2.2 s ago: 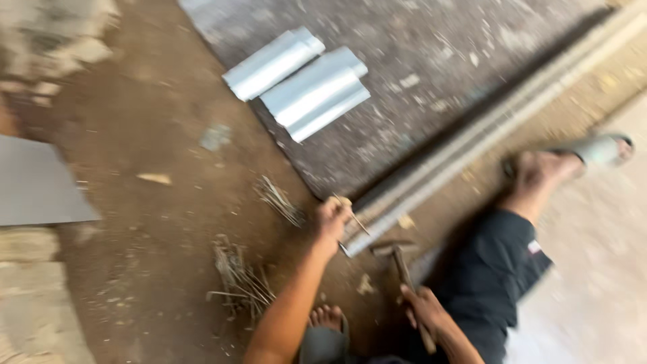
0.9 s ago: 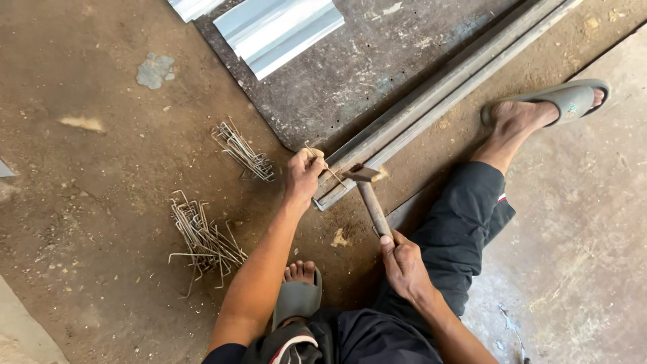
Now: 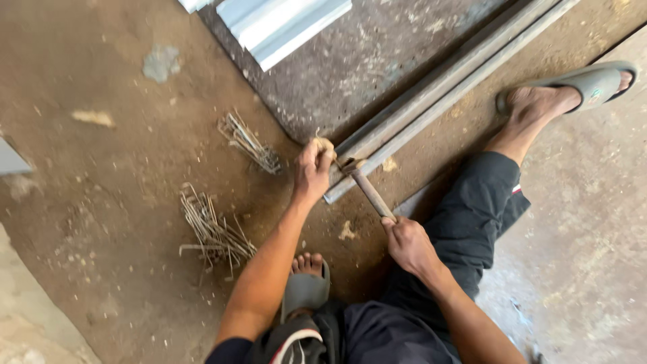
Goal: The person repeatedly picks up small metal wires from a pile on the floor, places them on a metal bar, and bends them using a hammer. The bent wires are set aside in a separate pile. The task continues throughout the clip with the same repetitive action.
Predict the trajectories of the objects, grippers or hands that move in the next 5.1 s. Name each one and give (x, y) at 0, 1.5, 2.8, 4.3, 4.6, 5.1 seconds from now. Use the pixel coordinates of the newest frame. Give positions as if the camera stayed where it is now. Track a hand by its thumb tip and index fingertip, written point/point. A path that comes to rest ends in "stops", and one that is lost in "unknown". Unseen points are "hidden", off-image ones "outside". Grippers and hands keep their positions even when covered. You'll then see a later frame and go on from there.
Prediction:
wooden-handled hammer: (371, 194) (395, 223) (387, 182) (375, 178) (403, 195) (389, 214)
thin hooked metal wire: hidden (232, 230) (333, 147) (327, 135) (286, 133) hidden
left hand: (330, 149)/(330, 151) (233, 233)/(231, 225) (331, 138)/(334, 138) (328, 132)/(328, 134) (284, 128)/(286, 127) (188, 171)/(181, 177)
right hand: (383, 220)/(393, 233) (384, 241)/(394, 255) (391, 213)/(394, 226) (387, 212)/(395, 227) (406, 224)/(399, 248) (380, 238)/(396, 259)

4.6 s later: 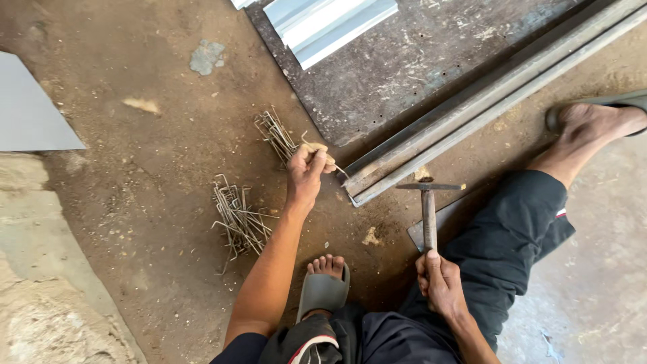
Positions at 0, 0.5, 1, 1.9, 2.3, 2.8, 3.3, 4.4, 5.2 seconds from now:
wooden-handled hammer: (430, 222) (414, 237) (409, 236) (413, 236) (417, 233) (409, 220) (397, 207) (398, 193) (413, 230)
thin hooked metal wire: hidden hidden hidden (239, 222) (350, 160) (360, 162) (358, 153) (356, 147) hidden
left hand: (323, 152)/(325, 151) (236, 184)/(229, 189) (248, 206)/(235, 216) (245, 218)/(242, 208) (350, 153)/(351, 152) (360, 158)/(362, 155) (360, 153)/(361, 152) (358, 144)/(357, 146) (231, 167)/(222, 167)
right hand: (430, 251)/(421, 273) (403, 260)/(417, 281) (399, 259)/(412, 280) (405, 254)/(414, 276) (411, 263)/(417, 275) (411, 246)/(412, 253) (412, 242)/(409, 243) (411, 231)/(417, 248) (400, 254)/(411, 274)

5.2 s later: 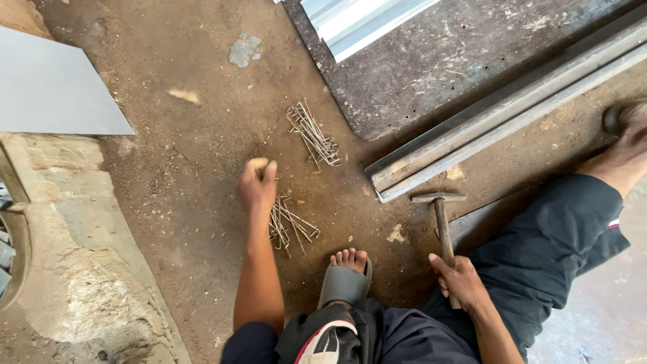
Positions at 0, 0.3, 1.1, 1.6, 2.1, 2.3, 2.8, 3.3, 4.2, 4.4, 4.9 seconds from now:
wooden-handled hammer: (445, 234) (442, 231) (444, 229) (447, 209) (431, 213) (457, 215) (441, 208) (434, 198) (441, 230) stops
thin hooked metal wire: hidden hidden (349, 183) (394, 157) (392, 152) (391, 151) (391, 148) (391, 147) hidden hidden hidden
thin hooked metal wire: hidden hidden hidden hidden hidden hidden hidden hidden hidden (264, 223) (322, 193)
left hand: (274, 164)/(266, 163) (283, 215)/(266, 218) (338, 169)/(339, 166) (391, 147)/(394, 147) (390, 137)/(393, 138) (387, 137)/(388, 137) (386, 131)/(388, 136) (388, 132)/(388, 134) (276, 210)/(259, 214) (269, 216)/(264, 217) (304, 181)/(306, 175)
right hand: (430, 255)/(440, 276) (427, 256)/(436, 275) (443, 235)/(434, 257) (440, 238)/(445, 249) (432, 244)/(438, 255) (451, 253)/(447, 253) (446, 237)/(452, 250) (448, 231)/(451, 238) (425, 257)/(436, 278) (426, 255)/(438, 277) (446, 243)/(436, 270)

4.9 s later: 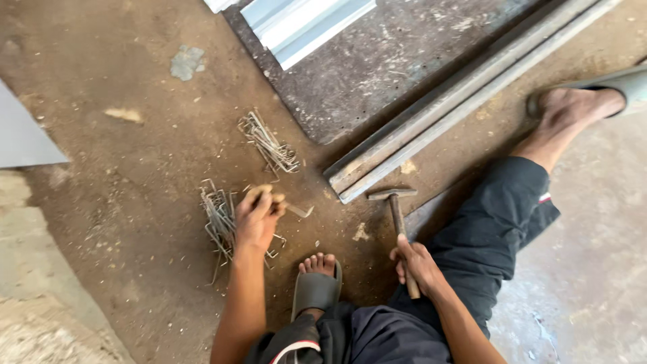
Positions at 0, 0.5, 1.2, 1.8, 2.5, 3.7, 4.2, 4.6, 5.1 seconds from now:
wooden-handled hammer: (399, 226) (401, 211) (397, 202) (394, 206) (402, 193) (403, 226) (403, 226) (412, 231) (423, 208)
thin hooked metal wire: (286, 204) (350, 164) (347, 161) (344, 156) (341, 158) hidden hidden hidden hidden
thin hooked metal wire: hidden hidden hidden hidden hidden (216, 236) (256, 227) (347, 164) (350, 164)
left hand: (267, 195)/(269, 189) (345, 154)/(348, 153) (341, 149)/(342, 152) (336, 141)/(339, 147) (327, 144)/(330, 145) (218, 236)/(217, 236) (235, 219)/(237, 215) (341, 150)/(343, 146) (342, 152)/(344, 148)
right hand: (402, 236)/(397, 261) (406, 250)/(409, 257) (402, 229)/(405, 241) (399, 230)/(400, 237) (410, 228)/(412, 249) (392, 246)/(405, 268) (400, 235)/(401, 261) (404, 258)/(411, 264) (420, 247)/(414, 258)

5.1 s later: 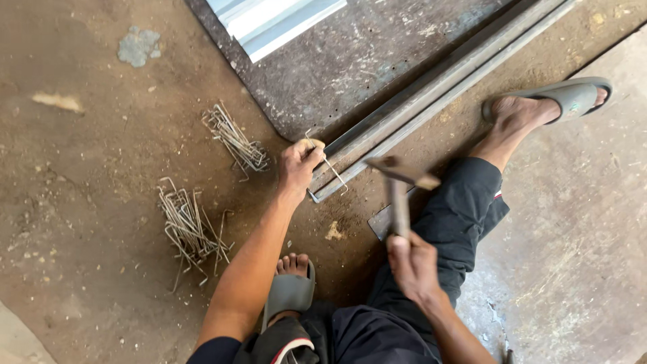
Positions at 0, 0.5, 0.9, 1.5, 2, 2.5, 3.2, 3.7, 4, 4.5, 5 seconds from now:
wooden-handled hammer: (400, 203) (387, 206) (366, 196) (370, 202) (380, 216) (377, 217) (387, 218) (408, 212) (364, 212) (359, 200) (365, 203)
thin hooked metal wire: (327, 162) (326, 163) (322, 155) (322, 157) (232, 157) (228, 168) stops
thin hooked metal wire: hidden hidden hidden hidden hidden (214, 228) (322, 162) (324, 165) (323, 163) (317, 155) (321, 159)
left hand: (322, 150)/(323, 146) (320, 147)/(320, 145) (316, 143)/(317, 145) (319, 144)/(319, 145) (230, 139)/(222, 136) (231, 232)/(218, 237) (322, 154)/(323, 150) (322, 155)/(323, 156) (320, 152)/(320, 154) (315, 146)/(316, 147) (318, 148)/(318, 150)
right hand: (398, 239)/(392, 250) (387, 230)/(387, 249) (378, 227)/(384, 240) (380, 229)/(379, 230) (374, 241)/(384, 261) (365, 240)/(378, 256) (385, 248)/(388, 256) (406, 252)/(401, 255) (373, 244)/(378, 247) (372, 229)/(378, 240) (376, 230)/(379, 241)

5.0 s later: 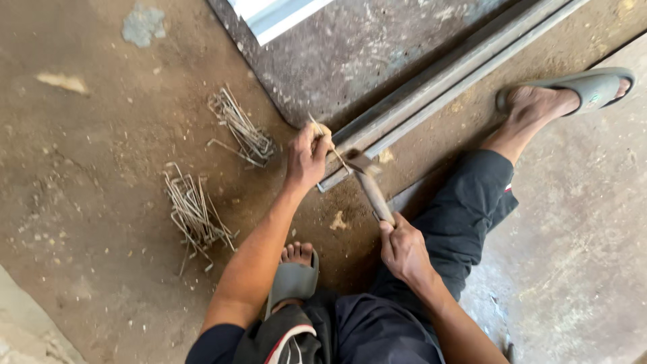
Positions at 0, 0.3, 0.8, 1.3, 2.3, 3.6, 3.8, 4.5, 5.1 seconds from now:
wooden-handled hammer: (373, 191) (368, 185) (385, 212) (382, 212) (390, 217) (396, 192) (370, 193) (371, 193) (389, 217)
thin hooked metal wire: hidden hidden hidden (181, 229) (327, 151) (328, 146) (329, 145) (328, 147) (211, 152)
left hand: (327, 133)/(326, 135) (329, 135)/(329, 137) (214, 142)/(196, 134) (187, 223)/(180, 228) (323, 144)/(325, 141) (327, 138)/(328, 137) (327, 137)/(328, 137) (327, 138)/(327, 140) (217, 160)/(203, 168)
right hand: (383, 219)/(386, 229) (384, 215)/(389, 226) (374, 233)/(386, 251) (371, 235)/(382, 252) (387, 234)/(389, 249) (401, 230)/(396, 242) (378, 221)/(386, 235) (380, 220)/(387, 234) (376, 235)/(383, 251)

